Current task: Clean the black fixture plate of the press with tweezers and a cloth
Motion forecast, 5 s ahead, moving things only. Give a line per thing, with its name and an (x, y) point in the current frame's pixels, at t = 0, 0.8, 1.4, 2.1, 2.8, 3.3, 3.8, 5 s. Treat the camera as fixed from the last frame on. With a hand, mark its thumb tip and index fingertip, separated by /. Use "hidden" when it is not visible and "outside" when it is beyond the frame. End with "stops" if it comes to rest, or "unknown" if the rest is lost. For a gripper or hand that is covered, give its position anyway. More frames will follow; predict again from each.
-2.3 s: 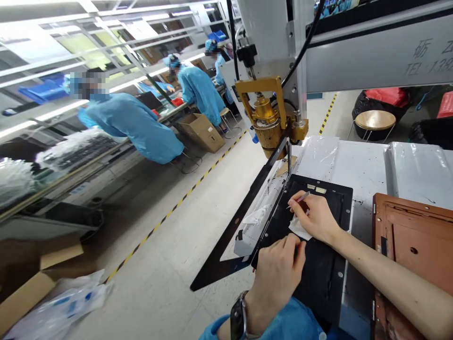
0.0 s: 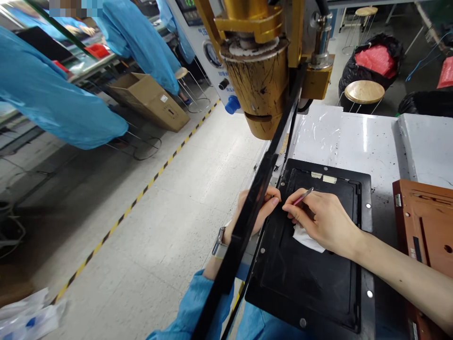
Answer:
metal tweezers with pink grip: (299, 199) (299, 206) (298, 195) (291, 181) (291, 184) (289, 190) (291, 188) (311, 173)
left hand: (277, 197)/(279, 203) (277, 197)/(280, 203) (278, 198)/(279, 203) (278, 199)/(281, 202) (277, 199)/(281, 203) (279, 198)/(280, 203) (278, 198)/(279, 203) (277, 215)/(277, 216)
right hand: (287, 203)/(296, 218) (287, 206)/(287, 214) (285, 199)/(292, 214) (280, 190)/(284, 203) (280, 190)/(287, 204) (278, 197)/(288, 211) (281, 195)/(288, 209) (300, 171)/(299, 185)

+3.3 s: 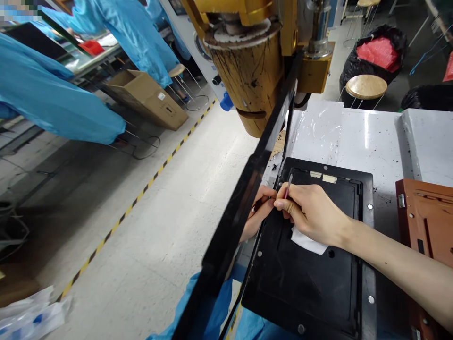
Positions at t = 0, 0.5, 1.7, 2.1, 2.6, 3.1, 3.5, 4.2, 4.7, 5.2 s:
metal tweezers with pink grip: (287, 191) (289, 189) (310, 173) (310, 172) (310, 172) (310, 171) (310, 172) (311, 172) (302, 189) (303, 186)
left hand: (277, 199)/(278, 204) (276, 199)/(277, 204) (275, 216)/(275, 217) (275, 212)/(271, 218) (274, 213)/(273, 221) (269, 209)/(270, 217) (274, 216)/(275, 220) (272, 211)/(273, 223) (271, 207)/(269, 220) (273, 210)/(268, 223)
right hand: (276, 198)/(286, 213) (278, 196)/(286, 211) (299, 171)/(298, 186) (298, 171)/(297, 185) (297, 170)/(297, 185) (298, 169)/(297, 184) (298, 169)/(297, 184) (299, 169)/(298, 184) (290, 193)/(295, 212) (290, 188)/(293, 206)

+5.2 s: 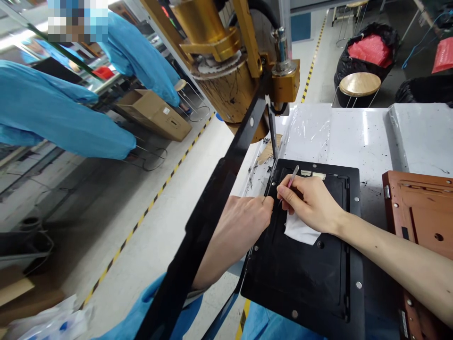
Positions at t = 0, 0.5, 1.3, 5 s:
metal tweezers with pink grip: (290, 183) (292, 183) (269, 188) (273, 245)
left hand: (266, 207)/(262, 220) (268, 211)/(271, 219) (215, 272)/(214, 284) unknown
right hand: (279, 187)/(281, 202) (283, 185)/(284, 200) (275, 200)/(286, 211) (273, 234)/(262, 227)

